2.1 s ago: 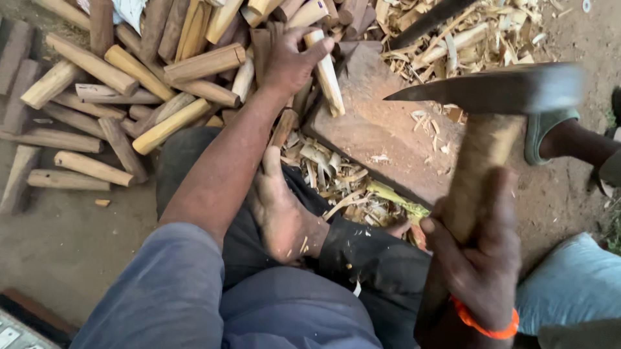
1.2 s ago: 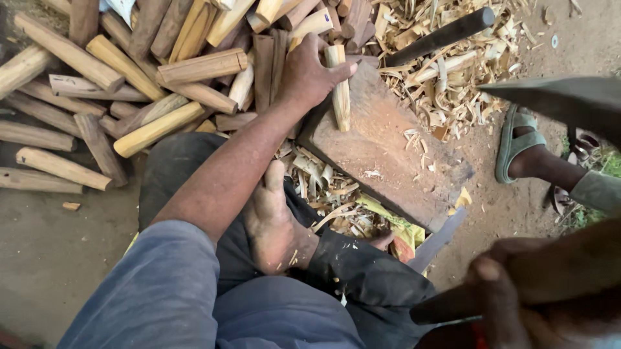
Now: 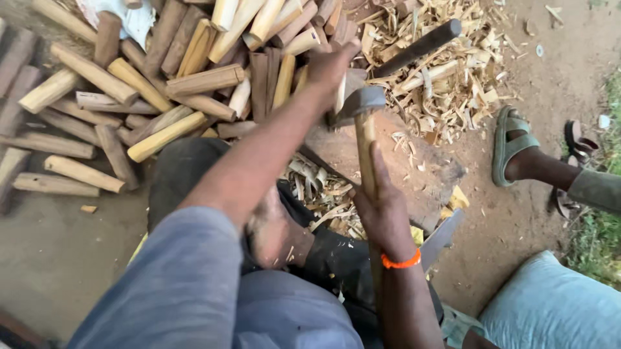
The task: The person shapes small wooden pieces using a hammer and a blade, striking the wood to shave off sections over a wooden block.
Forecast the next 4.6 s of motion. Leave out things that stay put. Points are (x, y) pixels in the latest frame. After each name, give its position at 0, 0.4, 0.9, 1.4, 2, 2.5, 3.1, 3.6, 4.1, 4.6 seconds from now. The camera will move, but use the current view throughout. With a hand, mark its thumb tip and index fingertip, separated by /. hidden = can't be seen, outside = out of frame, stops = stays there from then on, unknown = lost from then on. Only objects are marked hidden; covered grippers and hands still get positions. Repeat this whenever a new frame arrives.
adze hammer with wooden handle: (368, 155) (560, 216) (543, 216) (439, 203) (492, 242) (494, 220) (426, 214) (425, 218) (423, 221) (426, 224)
pale carved wooden peg: (339, 89) (327, 95) (330, 95) (322, 98) (387, 143) (392, 145) (391, 140) (390, 148) stops
left hand: (356, 42)/(327, 46) (342, 56)/(334, 55) (340, 62)/(333, 60) (340, 61)/(328, 56) (408, 116)/(413, 114) (411, 115)/(413, 118) (413, 111)/(409, 110) (412, 118)/(416, 119) (417, 130)/(420, 124) (406, 132)/(418, 133)
right hand: (354, 194)/(375, 143) (484, 241)/(550, 211) (469, 233)/(499, 220) (404, 229)/(454, 186) (441, 275)/(513, 247) (443, 259)/(503, 229) (396, 239)/(436, 206) (400, 244)/(439, 213) (398, 248)/(439, 213) (400, 251)/(440, 218)

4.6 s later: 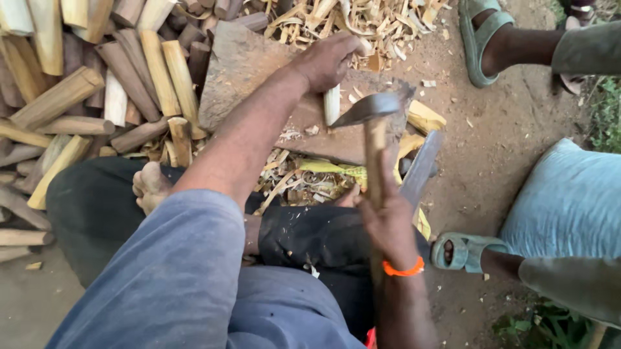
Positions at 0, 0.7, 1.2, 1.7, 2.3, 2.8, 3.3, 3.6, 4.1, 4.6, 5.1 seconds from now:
adze hammer with wooden handle: (376, 160) (471, 170) (460, 160) (425, 165) (369, 154) (574, 217) (384, 103) (302, 120) (370, 179) (357, 184) (407, 199)
pale carved wooden peg: (336, 89) (333, 82) (332, 81) (318, 77) (277, 70) (245, 74) (243, 76) (232, 72) outside outside outside
left hand: (343, 61)/(357, 55) (335, 64)/(346, 58) (337, 60)/(344, 59) (328, 50)/(331, 56) (288, 87)/(292, 58) (279, 76)/(265, 34) (278, 76)/(268, 35) (271, 76)/(257, 35) outside (253, 66)/(231, 34) (342, 129)/(345, 120)
right hand: (364, 197)/(382, 150) (406, 210)/(472, 168) (409, 215)/(479, 174) (391, 204)/(452, 160) (362, 182)/(380, 134) (486, 159)/(534, 111) (391, 156)/(416, 65) (332, 158)/(323, 93) (360, 201)/(385, 156) (346, 202)/(368, 157) (375, 221)/(421, 171)

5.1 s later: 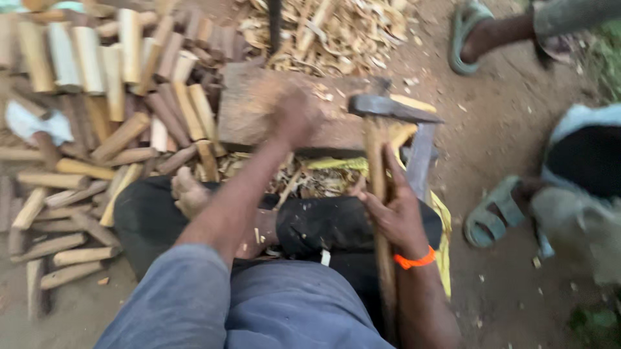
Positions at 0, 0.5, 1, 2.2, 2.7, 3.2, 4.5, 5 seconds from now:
adze hammer with wooden handle: (376, 165) (361, 179) (352, 187) stops
left hand: (328, 133)/(330, 126) (316, 230)/(321, 208) (251, 198)/(248, 203) (311, 339)/(310, 319) (315, 330)/(333, 302) (300, 325)/(326, 311) (332, 231)/(339, 223) (315, 250)/(317, 227)
right hand: (361, 195)/(389, 143) (353, 195)/(367, 151) (439, 217)/(454, 208) (349, 291)/(345, 283) (351, 280)/(349, 272) (328, 285)/(324, 278) (345, 204)/(340, 196) (316, 225)/(312, 206)

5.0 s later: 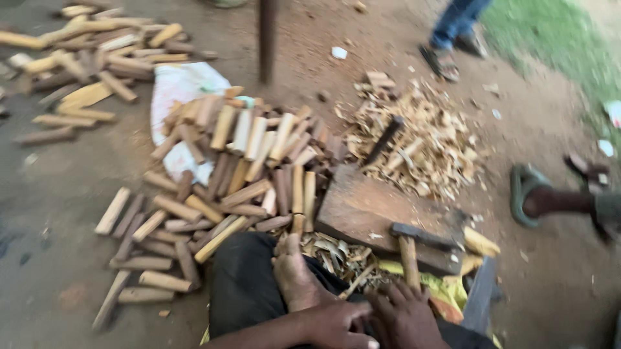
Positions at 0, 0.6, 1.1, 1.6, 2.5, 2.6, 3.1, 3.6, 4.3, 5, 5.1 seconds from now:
adze hammer with wooden handle: (409, 262) (409, 262) (409, 262) (409, 262) (409, 262) (409, 262) (409, 262) (409, 262) (417, 299) (420, 310) (420, 310)
pale yellow wood offcut: (480, 242) (465, 242) (470, 230) (435, 255) (512, 248) (517, 248) (522, 164) (412, 117) stops
flat yellow-brown wood offcut: (468, 266) (468, 266) (468, 266) (456, 264) (502, 259) (508, 268) (506, 173) (348, 143) stops
left hand: (369, 345)/(368, 323) (334, 312)/(336, 301) (325, 324)/(327, 317) (333, 321)/(335, 313) (331, 319)/(332, 311) (330, 319)/(329, 311) (333, 320)/(327, 314) (337, 319)/(333, 315) (337, 320)/(331, 312) (334, 326)/(331, 317) (332, 324)/(329, 316)
right hand: (372, 319)/(374, 299) (466, 250)/(485, 237) (484, 242)/(496, 231) (436, 259)/(465, 252) (537, 270)/(510, 245) (543, 278)/(513, 245) (584, 169)/(545, 152) (406, 299)/(418, 276) (406, 315)/(423, 275) (430, 259)/(440, 243) (434, 259)/(447, 246)

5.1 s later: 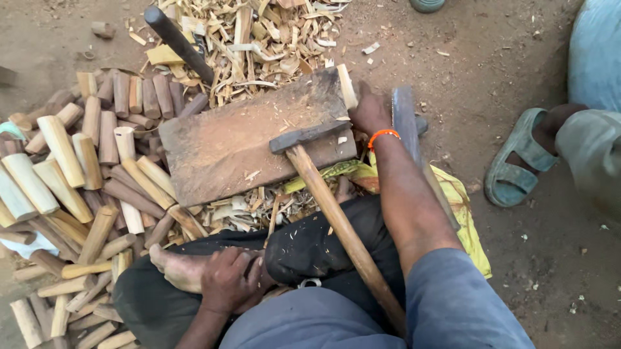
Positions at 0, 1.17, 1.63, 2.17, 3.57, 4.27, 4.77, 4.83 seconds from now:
rectangular light wood billet: (346, 87) (341, 82) (451, 48) (511, 132) (314, 116) (330, 117) (363, 105) (358, 109)
left hand: (260, 261)/(253, 257) (261, 240)/(261, 231) unknown
right hand: (354, 110)/(363, 84) (351, 106)/(355, 82) (448, 96)/(440, 75) (484, 169)/(479, 149) (360, 147)/(335, 125) (368, 142)/(349, 125) (397, 125)/(377, 121) (395, 130)/(378, 122)

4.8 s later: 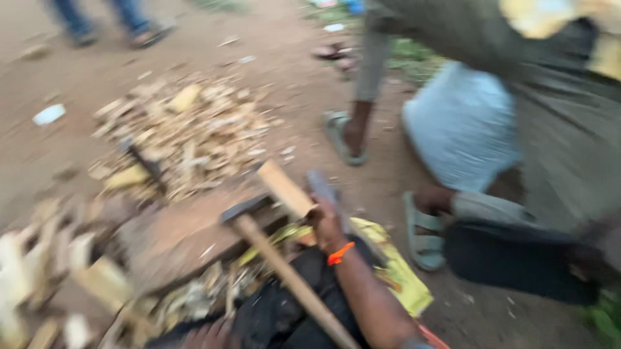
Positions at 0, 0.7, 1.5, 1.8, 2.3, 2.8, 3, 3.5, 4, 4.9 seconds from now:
adze hammer with wooden handle: (277, 264) (277, 264) (277, 264) (277, 264) (262, 264) (274, 267) (274, 265) (260, 263) (260, 263) (270, 258)
rectangular light wood billet: (285, 190) (285, 204) (290, 213) (282, 216) (202, 293) (175, 286) (181, 279) (163, 286) (165, 282) (184, 283)
left hand: (267, 324)/(261, 294) (272, 298)/(267, 281) (193, 310)/(188, 306) (162, 313)/(151, 298) (219, 313)/(203, 291) (172, 297)/(180, 275) (188, 289)/(178, 275) (162, 291)/(160, 282) (173, 294)/(152, 281) (184, 294)/(176, 277)
right hand: (319, 199)/(306, 198) (315, 215)/(302, 208) (323, 218)/(312, 217) (318, 228)/(303, 218) (268, 287)/(257, 268) (286, 272)/(281, 255) (285, 271)/(280, 253) (218, 296)/(199, 274) (230, 301)/(212, 279) (281, 278)/(264, 236)

